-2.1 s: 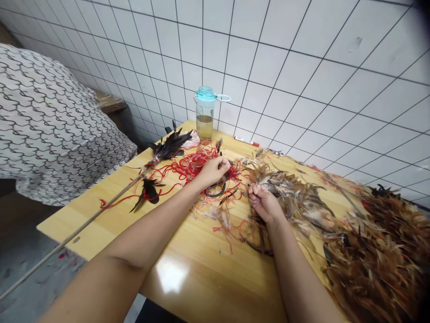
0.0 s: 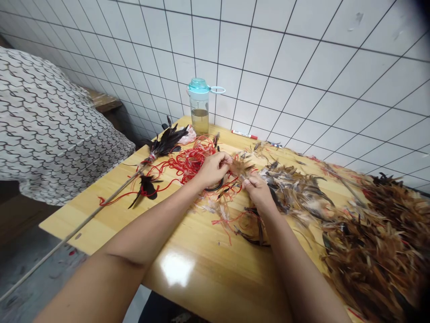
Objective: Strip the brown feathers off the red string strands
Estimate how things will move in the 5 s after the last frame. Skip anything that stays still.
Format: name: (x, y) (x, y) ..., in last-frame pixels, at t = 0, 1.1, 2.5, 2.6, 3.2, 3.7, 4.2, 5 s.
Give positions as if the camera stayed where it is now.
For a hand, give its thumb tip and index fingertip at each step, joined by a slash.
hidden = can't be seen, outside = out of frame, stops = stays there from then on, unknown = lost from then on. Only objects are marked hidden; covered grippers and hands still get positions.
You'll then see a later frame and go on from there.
red string strand with feathers: (241, 176) (243, 181) (249, 176) (250, 177) (244, 181) (244, 176) (247, 177) (247, 178)
left hand: (227, 165)/(230, 165) (238, 168)/(239, 165) (246, 179)/(246, 179) (246, 180)/(247, 182) (240, 177)/(241, 181) (243, 178)/(244, 184) (241, 181)/(245, 185) (247, 175)/(244, 177)
right hand: (241, 182)/(245, 189) (243, 184)/(248, 187) (255, 176)/(254, 185) (255, 175)/(254, 184) (248, 188)/(243, 192) (243, 184)/(248, 186) (244, 185)/(253, 186) (242, 182)/(247, 181)

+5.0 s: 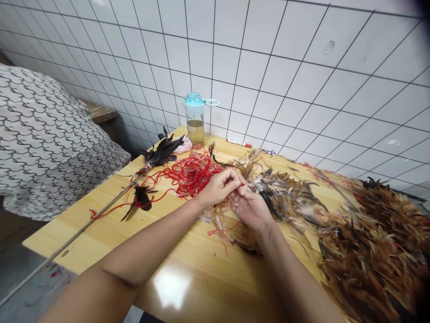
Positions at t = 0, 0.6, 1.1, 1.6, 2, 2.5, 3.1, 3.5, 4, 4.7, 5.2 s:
left hand: (240, 182)/(238, 184) (241, 183)/(237, 182) (242, 184)/(238, 183) (236, 188)/(241, 188) (235, 192)/(241, 191) (239, 186)/(238, 187) (239, 185)/(240, 185) (240, 188)/(240, 186) (235, 186)/(243, 184) stops

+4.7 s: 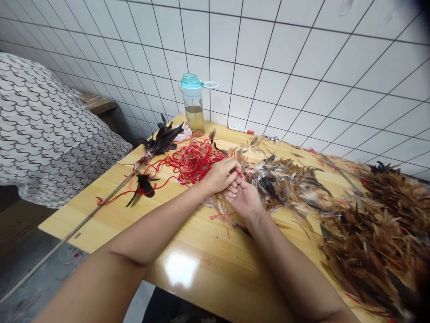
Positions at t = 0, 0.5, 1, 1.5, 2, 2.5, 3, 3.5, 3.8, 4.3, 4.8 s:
red string strand with feathers: (239, 176) (240, 177) (241, 177) (239, 179) (234, 176) (239, 177) (239, 181) (245, 186) stops
left hand: (233, 172)/(239, 173) (233, 172)/(238, 173) (235, 172)/(241, 174) (236, 175)/(239, 174) (231, 170)/(234, 168) (230, 174)/(234, 175) (232, 178)/(237, 179) (241, 178)/(239, 174) (243, 172)/(239, 172) stops
right hand: (235, 176)/(239, 182) (236, 175)/(239, 181) (234, 177)/(238, 181) (233, 178)/(235, 182) (231, 178)/(236, 181) (241, 176)/(241, 174) (240, 179)/(236, 182) (248, 177)/(239, 181) (249, 174)/(242, 178) (249, 175)/(239, 176) (248, 172)/(246, 173)

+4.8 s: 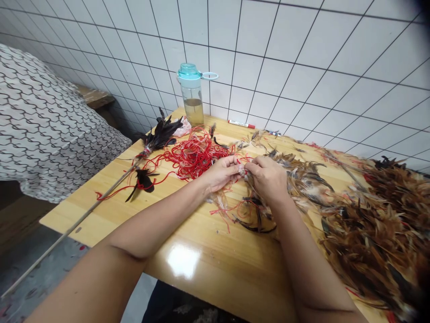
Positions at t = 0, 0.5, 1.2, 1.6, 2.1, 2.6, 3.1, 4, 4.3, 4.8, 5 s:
red string strand with feathers: (248, 181) (249, 191) (252, 204) (252, 201) (252, 201) (252, 200) (253, 201) (255, 203) (268, 206) stops
small brown feather tuft: hidden hidden hidden hidden hidden hidden hidden hidden (252, 191) (254, 161) (256, 162)
left hand: (247, 167)/(239, 168) (250, 184)/(246, 182) (246, 202)/(245, 202) (245, 201)/(243, 202) (242, 201)/(241, 202) (241, 199)/(239, 201) (241, 199)/(239, 200) (247, 207)/(244, 203) (242, 192)/(240, 193) (247, 172)/(242, 170) (250, 174)/(242, 173)
right hand: (249, 167)/(246, 168) (252, 185)/(248, 187) (255, 210)/(253, 213) (260, 212)/(257, 216) (261, 212)/(259, 216) (259, 211)/(258, 216) (263, 214)/(259, 216) (262, 212)/(259, 214) (280, 204)/(277, 206) stops

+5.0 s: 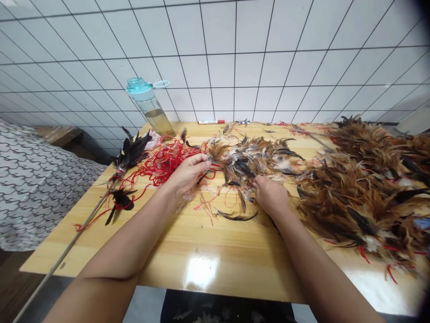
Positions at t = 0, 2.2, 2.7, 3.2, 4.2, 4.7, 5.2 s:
red string strand with feathers: (247, 187) (247, 186) (247, 185) (245, 182) (235, 178) (232, 172) (241, 179)
right hand: (257, 184)/(256, 186) (255, 178)/(254, 180) (256, 177)/(257, 181) (253, 171)/(253, 171) (240, 183)/(236, 181) (238, 188)/(235, 188) (238, 181)/(239, 187)

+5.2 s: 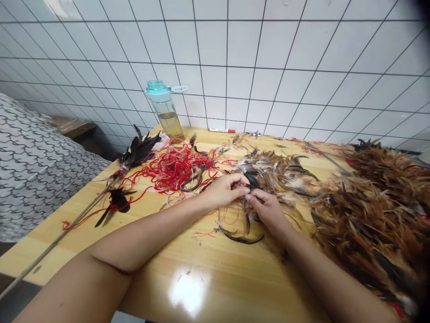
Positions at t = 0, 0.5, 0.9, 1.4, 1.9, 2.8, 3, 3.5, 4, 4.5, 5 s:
red string strand with feathers: (249, 194) (249, 186) (247, 187) (245, 189) (246, 189) (248, 190) (249, 186) (249, 188) (249, 187) stops
left hand: (252, 190)/(248, 189) (224, 174)/(232, 174) (226, 175)/(231, 176) (222, 183)/(228, 188) (228, 183)/(229, 186) (241, 180)/(245, 179) (241, 182)/(241, 183) (247, 189)/(243, 191) (241, 196)/(242, 201) (239, 175)/(235, 175) (242, 181)/(239, 180)
right hand: (245, 195)/(246, 202) (257, 186)/(254, 191) (255, 188)/(252, 194) (251, 193)/(251, 200) (253, 191)/(253, 198) (251, 192)/(251, 200) (253, 190)/(253, 198) (249, 193)/(250, 202) (255, 188)/(255, 196) stops

